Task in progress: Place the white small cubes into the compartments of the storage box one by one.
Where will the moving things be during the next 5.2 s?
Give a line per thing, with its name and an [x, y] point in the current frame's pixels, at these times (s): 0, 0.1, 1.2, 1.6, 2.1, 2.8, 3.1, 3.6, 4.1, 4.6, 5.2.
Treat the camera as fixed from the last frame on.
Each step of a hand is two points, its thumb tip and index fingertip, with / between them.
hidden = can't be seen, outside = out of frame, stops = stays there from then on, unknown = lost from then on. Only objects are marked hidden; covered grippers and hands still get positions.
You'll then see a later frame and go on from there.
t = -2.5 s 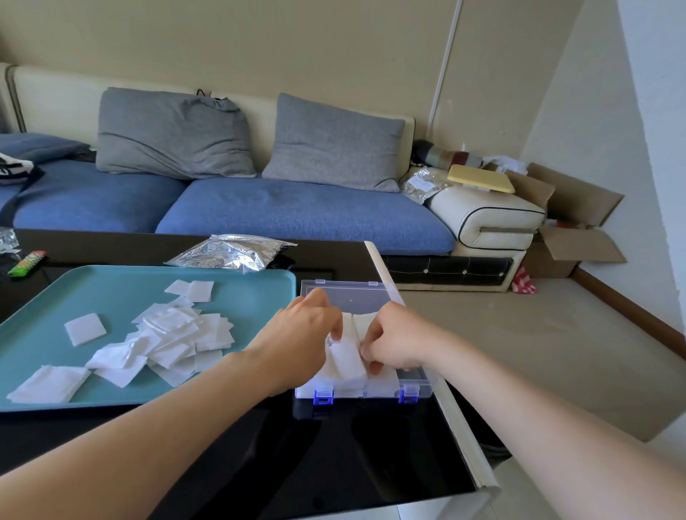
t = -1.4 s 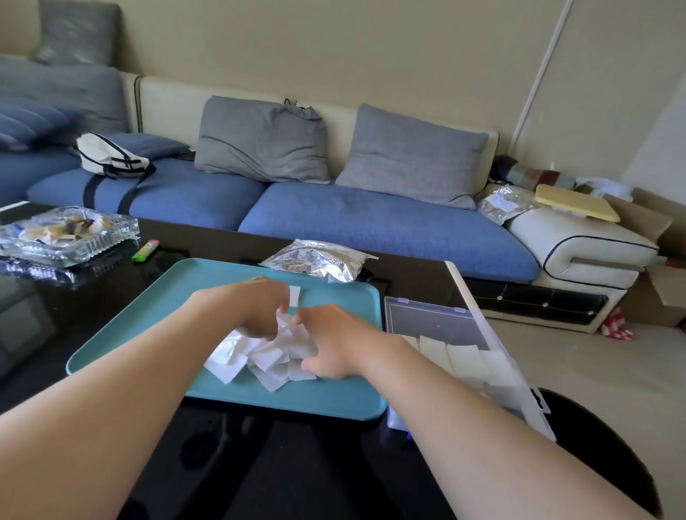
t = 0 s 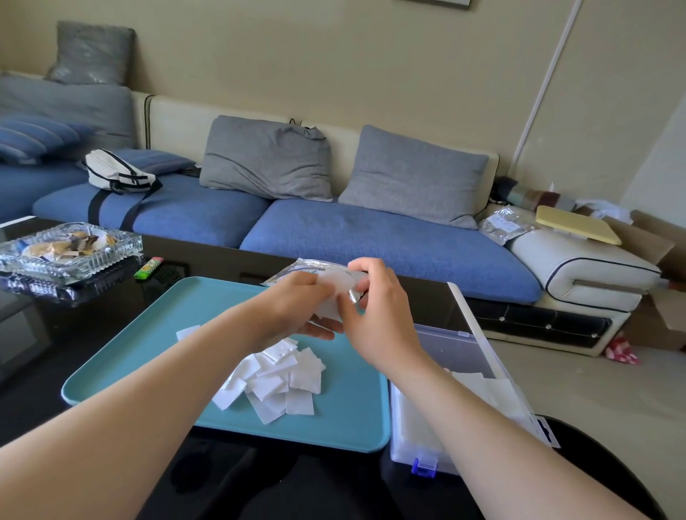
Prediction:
stack of white square pads: [334, 292] [333, 291] [319, 297] [324, 303] [323, 307] [312, 311] [291, 304] [291, 308] [318, 311] [318, 313] [306, 310]
left hand: [329, 291]/[345, 302] [328, 290]/[345, 296] [354, 320]/[358, 318] [350, 322]/[352, 331] [352, 317]/[359, 326] [334, 308]/[343, 322] [306, 312]/[304, 315] [288, 292]/[298, 310] [319, 295]/[339, 307] [324, 306]/[333, 308] [300, 304]/[313, 305]
right hand: [340, 297]/[347, 270] [316, 319]/[337, 267] [299, 336]/[322, 274] [304, 342]/[308, 279] [310, 336]/[316, 296] [307, 334]/[324, 291] [312, 372]/[313, 352] [321, 354]/[325, 365] [335, 302]/[330, 298] [338, 301]/[344, 301] [298, 380]/[326, 367]

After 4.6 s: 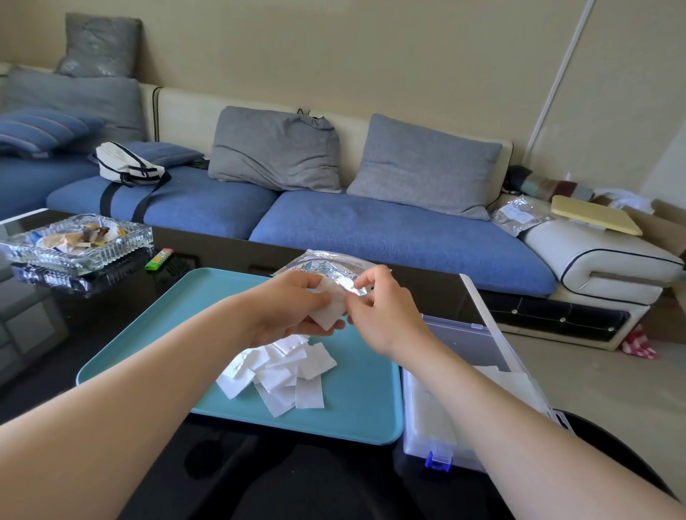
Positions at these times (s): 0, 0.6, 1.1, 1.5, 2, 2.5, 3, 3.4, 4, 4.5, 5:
stack of white square pads: [329, 303] [317, 301] [320, 303] [337, 303] [342, 302] [323, 296] [321, 307] [337, 317] [330, 305] [291, 300] [317, 293]
white square pad: [316, 360] [320, 356] [343, 324] [344, 307] hidden hidden hidden hidden hidden hidden hidden
white square pad: [309, 393] [309, 393] [309, 393] [309, 393] [309, 393] [319, 389] [336, 356] [342, 320] hidden hidden hidden
white square pad: hidden hidden hidden hidden hidden hidden hidden hidden hidden [303, 341] [338, 300]
left hand: [335, 297]/[344, 299] [310, 295]/[323, 295] [310, 298]/[321, 304] [343, 302]/[357, 305] [344, 301]/[354, 302] [317, 299]/[323, 292] [309, 310]/[321, 309] [329, 320]/[352, 320] [319, 314]/[330, 305] [270, 296]/[284, 295] [306, 293]/[320, 291]
right hand: [349, 292]/[355, 291] [309, 371]/[338, 358] [360, 317]/[359, 319] [359, 293]/[352, 295] [359, 283]/[359, 286] [312, 404]/[327, 363] [351, 354]/[351, 355] [347, 313]/[355, 300] [363, 309]/[351, 295] [314, 344]/[318, 350] [353, 287]/[349, 291]

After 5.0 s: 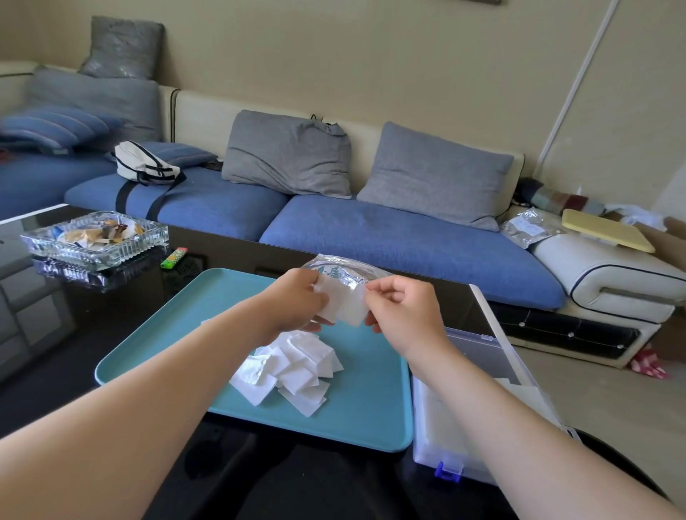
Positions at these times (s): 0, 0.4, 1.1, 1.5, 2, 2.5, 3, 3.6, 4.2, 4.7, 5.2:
stack of white square pads: [331, 298] [350, 306] [318, 293] [315, 293] [321, 311] [347, 317] [361, 309] [361, 310] [391, 320] [513, 414] [513, 442]
white square pad: hidden hidden [297, 377] [295, 379] [325, 373] [353, 319] hidden hidden hidden hidden hidden
left hand: [320, 298]/[333, 296] [346, 308]/[368, 309] [304, 295]/[317, 284] [300, 292]/[311, 282] [308, 309]/[323, 309] [336, 316]/[354, 319] [354, 313]/[377, 315] [357, 320]/[378, 321] [394, 334]/[389, 313] [467, 403]/[485, 416] [445, 413]/[511, 425]
right hand: [367, 294]/[364, 297] [361, 291]/[362, 292] [348, 356]/[349, 369] [292, 387]/[318, 378] [341, 354]/[341, 360] [366, 296]/[364, 287] [367, 283]/[363, 270] [342, 332]/[349, 275] [407, 314]/[392, 303] [519, 396]/[512, 386] [523, 442]/[523, 420]

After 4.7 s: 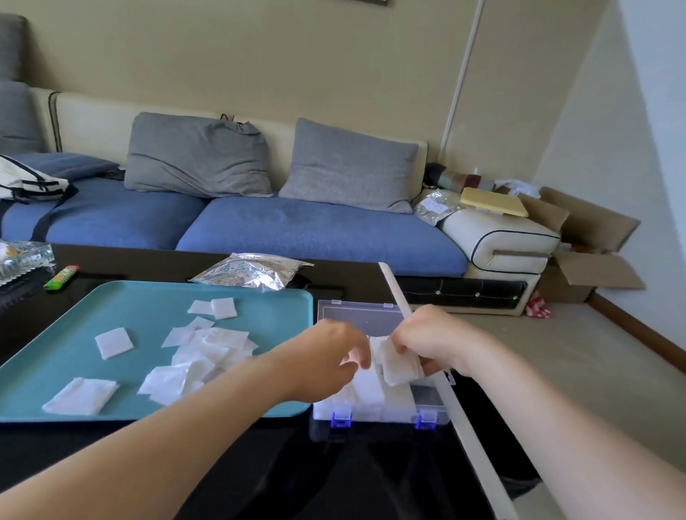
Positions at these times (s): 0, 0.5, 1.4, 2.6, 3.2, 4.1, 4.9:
stack of white square pads: [399, 362] [397, 384] [398, 391] [398, 391] [398, 391] hidden hidden
left hand: [350, 358]/[367, 366] [336, 372]/[390, 369] [343, 350]/[365, 326] [338, 345]/[361, 336] [341, 345]/[364, 347] [211, 333]/[220, 326] [148, 339]/[149, 340]
right hand: [398, 345]/[395, 339] [402, 382]/[400, 364] [399, 344]/[396, 350] [391, 349]/[382, 349] [365, 344]/[372, 350] [260, 346]/[265, 342] [229, 336]/[231, 340]

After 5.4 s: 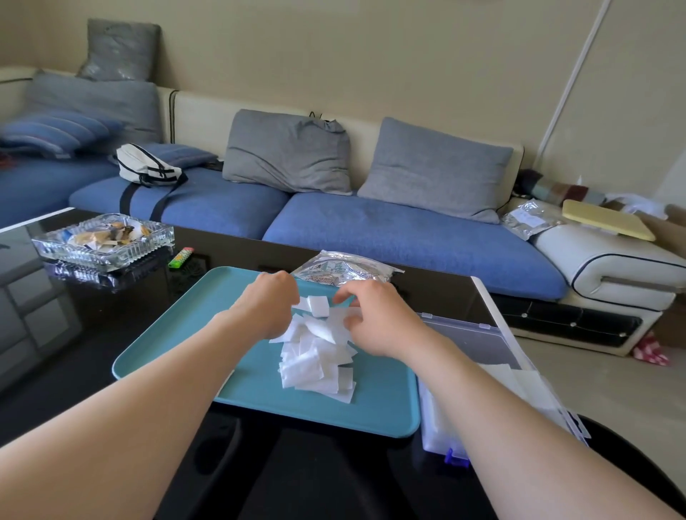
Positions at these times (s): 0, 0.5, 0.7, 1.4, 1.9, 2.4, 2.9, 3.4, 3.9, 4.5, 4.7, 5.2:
small stack of white square pads: hidden [345, 299] [356, 295] [367, 294] [362, 292] [348, 300] [310, 301] [299, 309] [309, 302] [338, 300] [340, 297] [347, 290]
white square pad: [343, 322] [359, 294] [361, 294] [371, 276] hidden hidden hidden hidden hidden hidden hidden hidden
left hand: [273, 302]/[289, 302] [329, 301]/[341, 292] [340, 293]/[366, 293] [352, 296]/[365, 289] [362, 278]/[371, 281] [334, 304]/[356, 296] [289, 288]/[307, 290] [280, 301]/[296, 293] [294, 295]/[302, 296] [343, 299]/[349, 296] [340, 300]/[348, 296] [333, 299]/[345, 298]
right hand: [351, 316]/[335, 302] [362, 290]/[354, 283] [370, 287]/[366, 282] [386, 266]/[386, 269] [374, 283]/[374, 285] [350, 316]/[350, 287] [348, 332]/[341, 342] [293, 377]/[298, 368] [317, 341]/[316, 358] [344, 285]/[342, 290] [347, 282]/[349, 288] [364, 279]/[364, 280]

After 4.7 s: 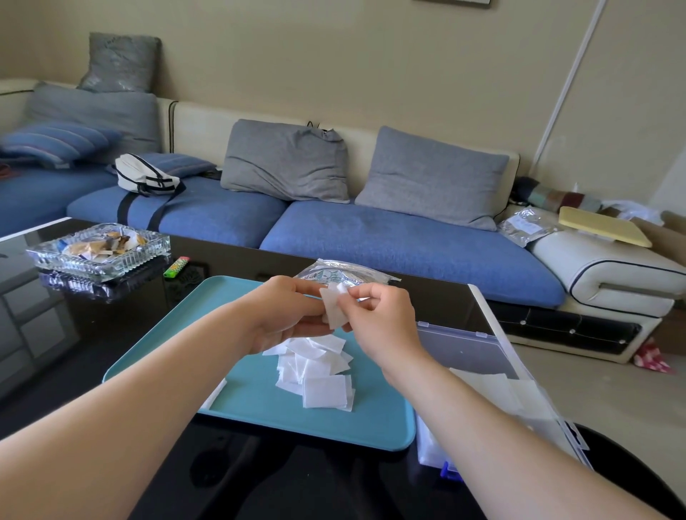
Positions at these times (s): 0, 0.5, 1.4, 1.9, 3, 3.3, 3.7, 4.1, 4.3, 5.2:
small stack of white square pads: [334, 307] [341, 299] [319, 301] [320, 306] [338, 308] [339, 310] [340, 312] [356, 315] [378, 324] [514, 437]
white square pad: [325, 391] [325, 391] [325, 391] [313, 345] hidden hidden hidden hidden hidden hidden
left hand: [334, 310]/[342, 306] [327, 309]/[339, 307] [311, 304]/[311, 297] [310, 312]/[310, 301] [328, 306]/[335, 307] [326, 310]/[339, 312] [327, 316]/[344, 312] [350, 315]/[354, 314] [375, 318]/[384, 321] [482, 438]/[492, 436]
right hand: [341, 292]/[343, 297] [358, 288]/[358, 289] [334, 352]/[341, 359] [312, 368]/[323, 351] [325, 341]/[348, 280] [330, 335]/[338, 270] [325, 331]/[357, 313] [334, 330]/[370, 326] [394, 324]/[384, 329] [519, 431]/[521, 409]

